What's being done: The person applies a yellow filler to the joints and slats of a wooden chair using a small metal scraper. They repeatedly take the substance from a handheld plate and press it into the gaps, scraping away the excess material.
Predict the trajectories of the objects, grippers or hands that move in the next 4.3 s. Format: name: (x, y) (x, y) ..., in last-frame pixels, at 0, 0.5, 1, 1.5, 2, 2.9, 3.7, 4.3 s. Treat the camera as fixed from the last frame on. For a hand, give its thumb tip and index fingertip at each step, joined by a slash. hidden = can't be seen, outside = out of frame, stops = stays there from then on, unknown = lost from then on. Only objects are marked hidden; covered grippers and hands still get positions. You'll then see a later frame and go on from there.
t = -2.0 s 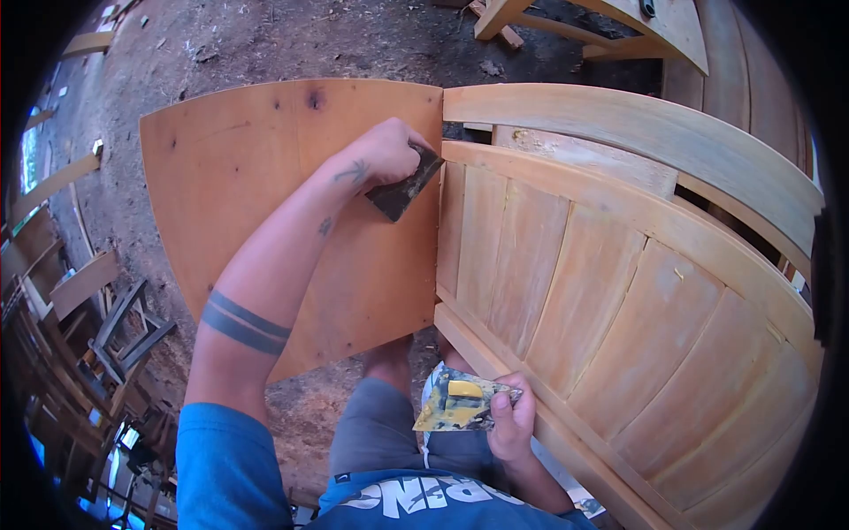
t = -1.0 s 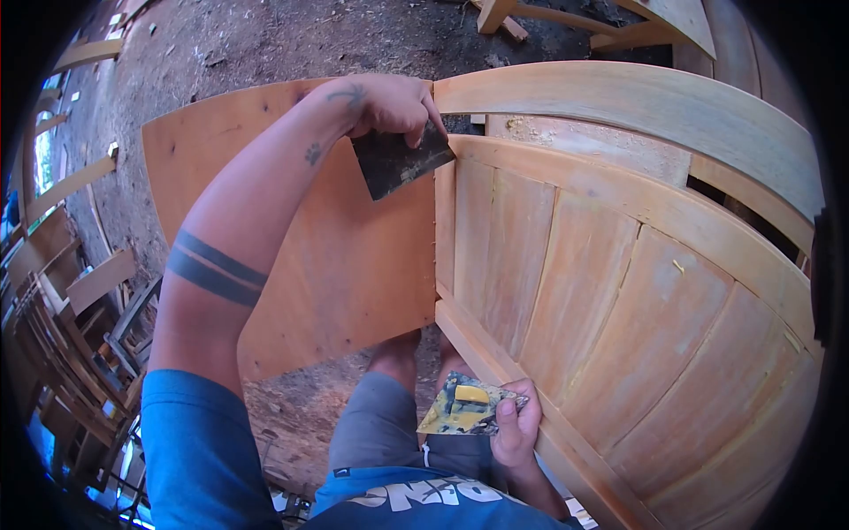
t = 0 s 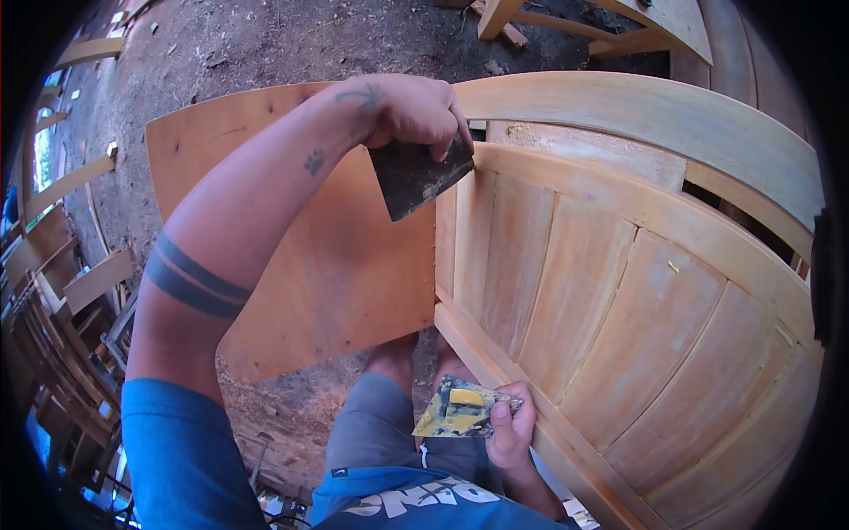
small dark metal scraper: (421, 175) (432, 175) (399, 169) (413, 178) (422, 176) (423, 176) (382, 334) (440, 211)
metal plate with yellow filler: (460, 409) (456, 409) (451, 407) (453, 406) (457, 410) (461, 409) (467, 353) (454, 388)
left hand: (437, 156)/(470, 151) (448, 153)/(475, 148) (412, 150)/(448, 144) (421, 159)/(458, 153) (434, 159)/(467, 152) (439, 159)/(471, 154) (347, 358)/(370, 345) (426, 206)/(447, 186)
right hand: (500, 405)/(491, 399) (495, 402)/(487, 398) (491, 401)/(483, 395) (493, 400)/(484, 395) (497, 404)/(487, 399) (500, 404)/(492, 400) (532, 353)/(511, 341) (501, 386)/(493, 380)

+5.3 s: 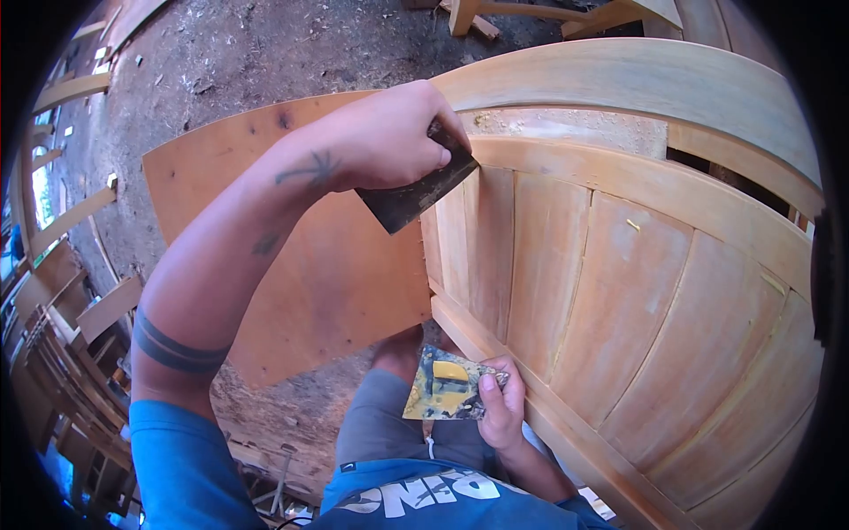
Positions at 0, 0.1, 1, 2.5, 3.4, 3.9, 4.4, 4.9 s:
small dark metal scraper: (419, 185) (422, 187) (396, 193) (508, 219) (376, 133) (564, 204) (561, 202) (600, 243)
left hand: (439, 157)/(456, 148) (445, 157)/(462, 148) (398, 171)/(421, 161) (523, 189)/(535, 171) (391, 131)/(394, 112) (529, 203)/(558, 175) (523, 202)/(549, 172) (632, 216)/(632, 182)

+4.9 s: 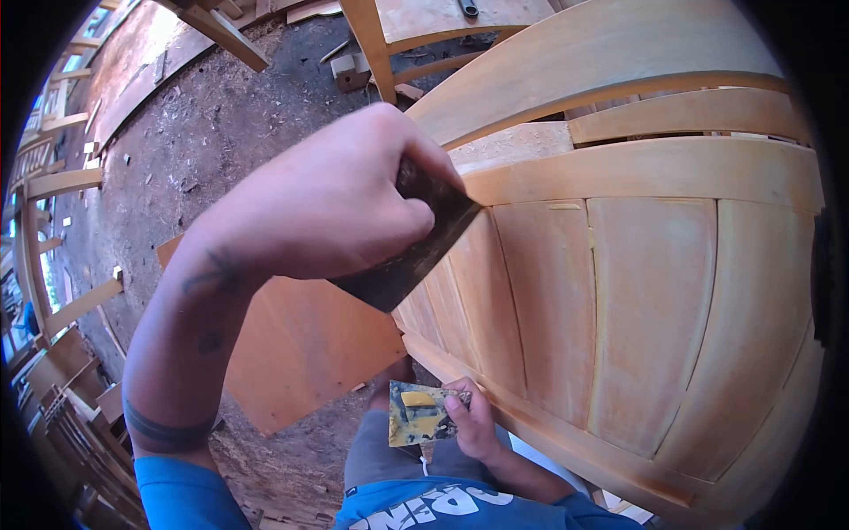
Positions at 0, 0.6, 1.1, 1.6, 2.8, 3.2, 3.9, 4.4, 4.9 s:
small dark metal scraper: (418, 245) (531, 338) (561, 209) (591, 287) (503, 358) (504, 370) (583, 226) (610, 377) (553, 375)
metal plate with yellow filler: (422, 413) (422, 434) (421, 420) hidden hidden hidden (416, 424) (431, 443) (433, 440)
left hand: (421, 218)/(446, 193) (455, 346)/(518, 319) (488, 259)/(553, 217) (540, 360)/(571, 313) (536, 418)/(576, 362) (525, 418)/(571, 369) (565, 239)/(572, 204) (576, 428)/(579, 414) (552, 468)/(583, 425)
right hand: (447, 398)/(441, 395) (445, 399)/(440, 395) (445, 399)/(440, 397) (439, 403)/(431, 400) (434, 407)/(426, 402) (437, 419)/(429, 412) (443, 411)/(435, 408) (444, 423)/(432, 411) (449, 422)/(439, 413)

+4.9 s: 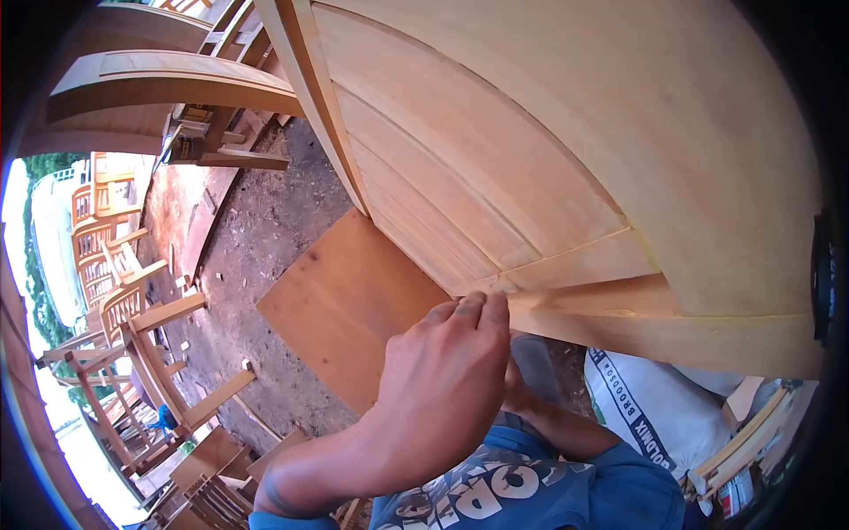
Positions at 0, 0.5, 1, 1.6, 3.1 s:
small dark metal scraper: (420, 249) (404, 270) (357, 202) (354, 184) (359, 199)
metal plate with yellow filler: (468, 382) (472, 379) (474, 383) (463, 387) (480, 347)
left hand: (467, 344)/(493, 291) (395, 292)/(399, 262) (376, 254)/(363, 219) (357, 224)/(348, 184) (366, 227)/(354, 194)
right hand: (478, 360)/(472, 357) (492, 362)/(490, 360) (492, 361)/(492, 358) (476, 357)/(479, 356) (491, 349)/(494, 327)

